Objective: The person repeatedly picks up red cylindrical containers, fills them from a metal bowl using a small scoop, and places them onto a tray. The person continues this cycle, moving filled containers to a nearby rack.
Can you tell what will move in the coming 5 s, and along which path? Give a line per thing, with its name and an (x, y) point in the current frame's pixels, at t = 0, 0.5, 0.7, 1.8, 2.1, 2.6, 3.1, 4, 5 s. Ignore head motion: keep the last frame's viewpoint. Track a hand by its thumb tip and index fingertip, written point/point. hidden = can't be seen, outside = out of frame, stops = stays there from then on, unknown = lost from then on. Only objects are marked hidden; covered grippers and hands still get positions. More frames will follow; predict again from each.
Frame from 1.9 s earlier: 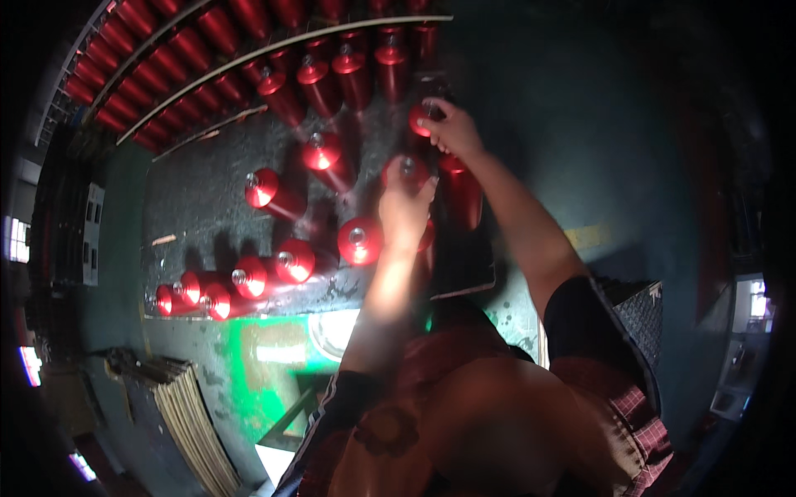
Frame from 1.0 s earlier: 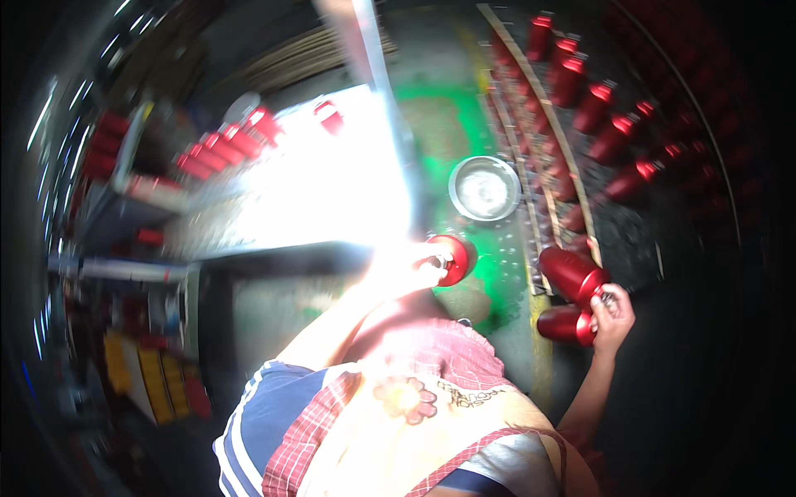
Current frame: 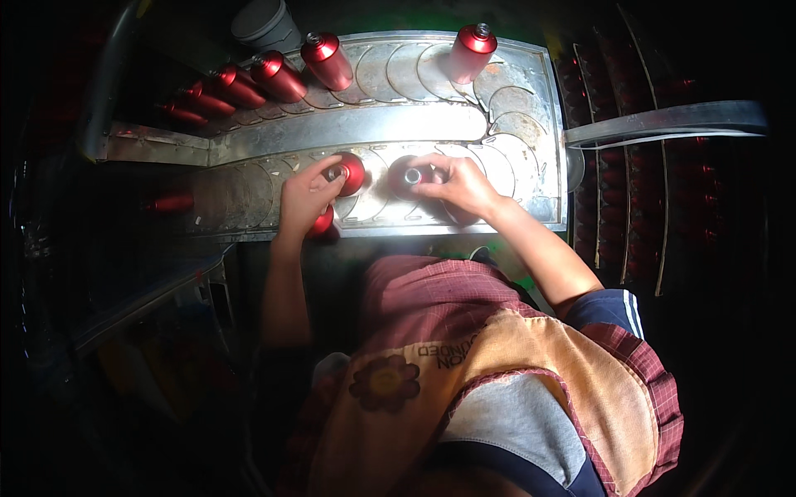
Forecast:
red metal bottle: (346, 175) (413, 162) (413, 162) (413, 162) (413, 162) (413, 162) (413, 162) (413, 162) hidden
red metal bottle: (321, 221) (353, 167) (353, 167) (353, 167) (353, 167) (353, 167) (353, 167) (353, 167) hidden
red metal bottle: (412, 178) (459, 168) (459, 168) (459, 168) (459, 168) (459, 168) (459, 168) (459, 168) hidden
red metal bottle: (460, 210) (518, 157) (518, 157) (518, 157) (518, 157) (518, 157) (518, 157) (518, 157) hidden
red metal bottle: (712, 210) (712, 210) (712, 210) (712, 210) (712, 206) (703, 235) (601, 259) (526, 168) (526, 168)
red metal bottle: (697, 222) (697, 222) (697, 222) (697, 222) (710, 222) (699, 260) (620, 281) (570, 185) hidden
red metal bottle: (696, 186) (696, 186) (696, 186) (696, 186) (704, 192) (680, 229) (551, 254) (424, 167) (424, 167)
red metal bottle: (701, 162) (701, 162) (701, 162) (701, 162) (698, 178) (670, 238) (543, 298) (400, 193) hidden
left hand: (337, 178)/(337, 161) (366, 163)/(370, 147) (511, 198)/(515, 191) (699, 169)/(702, 166) (698, 194)/(700, 191) (672, 230)/(672, 221) (551, 259)/(548, 253) (399, 151)/(398, 140) (643, 172)/(646, 163)
right hand: (426, 185)/(419, 166) (590, 180)/(595, 164) (631, 225)/(631, 215) (708, 214)/(712, 213) (711, 204)/(712, 205) (697, 246)/(700, 243) (610, 265)/(608, 257) (569, 149)/(567, 132) (681, 240)/(683, 233)

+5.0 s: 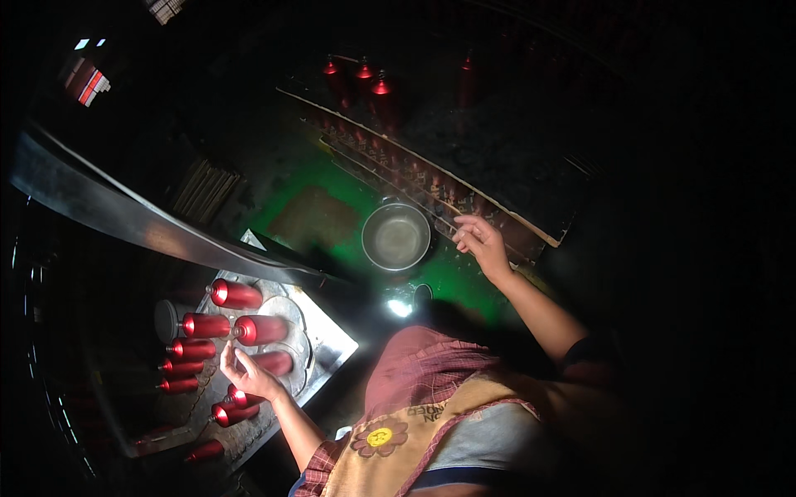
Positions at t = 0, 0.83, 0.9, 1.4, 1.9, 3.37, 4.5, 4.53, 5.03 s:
red metal bottle: (337, 82) (337, 82) (337, 82) (345, 128) (345, 314) (224, 423) stops
red metal bottle: (363, 83) (363, 83) (363, 83) (356, 97) (364, 251) (224, 408) stops
red metal bottle: (384, 103) (384, 103) (384, 103) (380, 107) (445, 254) (240, 391) stops
red metal bottle: (468, 81) (468, 81) (468, 81) (482, 153) (492, 261) (253, 376) stops
left hand: (236, 349)/(224, 345) (326, 60)/(327, 58) (321, 61)/(324, 58) (355, 95)/(354, 88) (341, 250)/(335, 240) (200, 412)/(198, 407) (442, 131)/(444, 130) (447, 113)/(448, 112) (521, 29)/(521, 27)
right hand: (460, 234)/(455, 220) (443, 59)/(440, 49) (432, 64)/(429, 53) (384, 107)/(376, 99) (467, 247)/(457, 236) (237, 374)/(229, 365) (556, 150)/(558, 139) (561, 138)/(564, 127) (582, 61)/(585, 57)

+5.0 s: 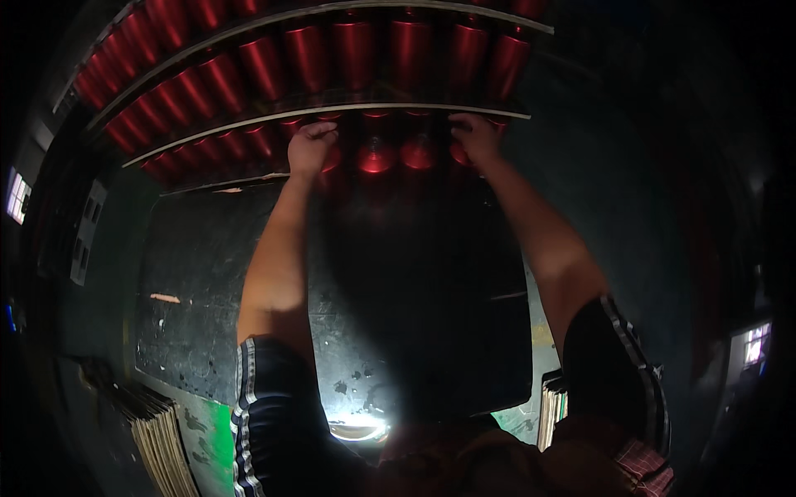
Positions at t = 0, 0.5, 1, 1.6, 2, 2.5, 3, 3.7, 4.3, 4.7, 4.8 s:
red metal bottle: (327, 165) (347, 225) (335, 407) (319, 406) (296, 395) (318, 454) (285, 481) outside outside outside outside
red metal bottle: (376, 162) (371, 174) (337, 335) (350, 360) stops
red metal bottle: (419, 159) (415, 167) (436, 302) (431, 330) stops
red metal bottle: (463, 157) (460, 211) (495, 324) (498, 349) (494, 324) (466, 431) (344, 447) outside outside outside outside
left hand: (330, 134)/(327, 127) (378, 164)/(374, 155) (337, 335)/(334, 325) (299, 375)/(288, 356) (316, 389)/(295, 373) (273, 467)/(271, 445) (289, 473)/(298, 460) outside outside outside outside/(387, 494)
right hand: (450, 130)/(451, 117) (412, 159)/(413, 148) (442, 304)/(438, 291) (476, 323)/(472, 312) (485, 337)/(480, 320) (505, 384)/(481, 374) (343, 445)/(326, 457) outside outside (439, 440)/(432, 440) (434, 378)/(424, 363)

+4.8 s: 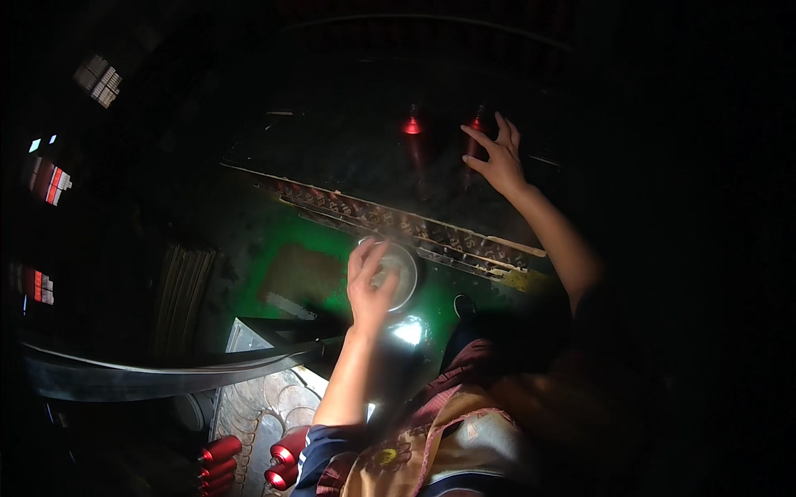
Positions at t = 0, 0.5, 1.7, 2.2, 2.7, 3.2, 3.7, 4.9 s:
red metal bottle: (414, 137) (399, 150) (338, 340) (320, 466) (291, 449) (286, 436) (286, 436) hidden
red metal bottle: (475, 140) (489, 142) (414, 256) (377, 382) (286, 425) (273, 406) (273, 406) hidden
large black board: (404, 155) (404, 155) (404, 155) (404, 155) (404, 155) (404, 155) (414, 162) (470, 132)
left hand: (395, 270)/(388, 244) (404, 148)/(394, 129) (342, 348)/(361, 336) (291, 485)/(282, 481) (288, 468)/(274, 466) (275, 469)/(266, 464) (305, 285)/(313, 291) (366, 177)/(359, 170)
right hand: (468, 162)/(464, 132) (492, 140)/(492, 117) (398, 250)/(375, 264) (358, 377)/(345, 369) (287, 454)/(273, 454) (307, 433)/(288, 432) (550, 193)/(558, 185) (607, 169)/(602, 176)

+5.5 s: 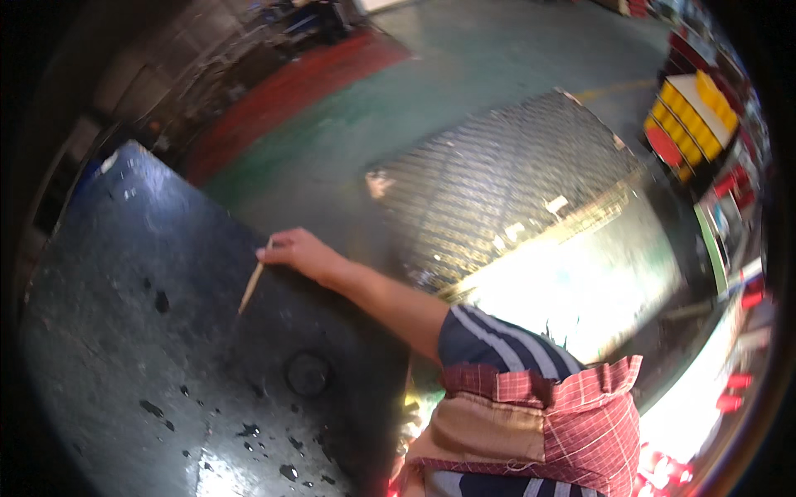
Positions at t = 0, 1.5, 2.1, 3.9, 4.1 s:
large black board: (199, 348) (475, 233) (467, 230) hidden hidden
left hand: (317, 415)/(320, 403) (377, 330)/(377, 339) (397, 339)/(388, 344) outside outside
right hand: (259, 254)/(267, 262) (534, 277)/(524, 285) (515, 274)/(515, 290) outside outside

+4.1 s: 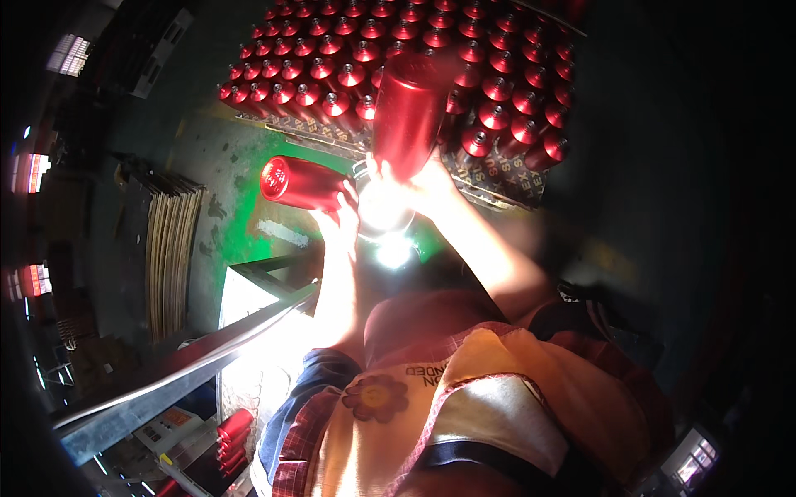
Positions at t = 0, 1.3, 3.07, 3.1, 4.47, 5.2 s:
red metal bottle: (306, 184) (226, 393) hidden hidden hidden hidden
red metal bottle: (409, 116) (255, 396) hidden hidden hidden hidden
red metal bottle: hidden hidden (475, 206) (468, 217) (401, 384) (284, 453)
red metal bottle: hidden hidden (567, 190) (560, 199) (467, 318) (216, 427)
left hand: (304, 198)/(331, 175) (221, 385)/(209, 383) (466, 198)/(465, 178) (449, 205)/(445, 185) (356, 367)/(366, 356) (281, 448)/(270, 451)
right hand: (423, 126)/(377, 140) (245, 401)/(230, 368) (572, 184)/(573, 169) (571, 188)/(568, 175) (452, 287)/(433, 296) (209, 412)/(193, 408)

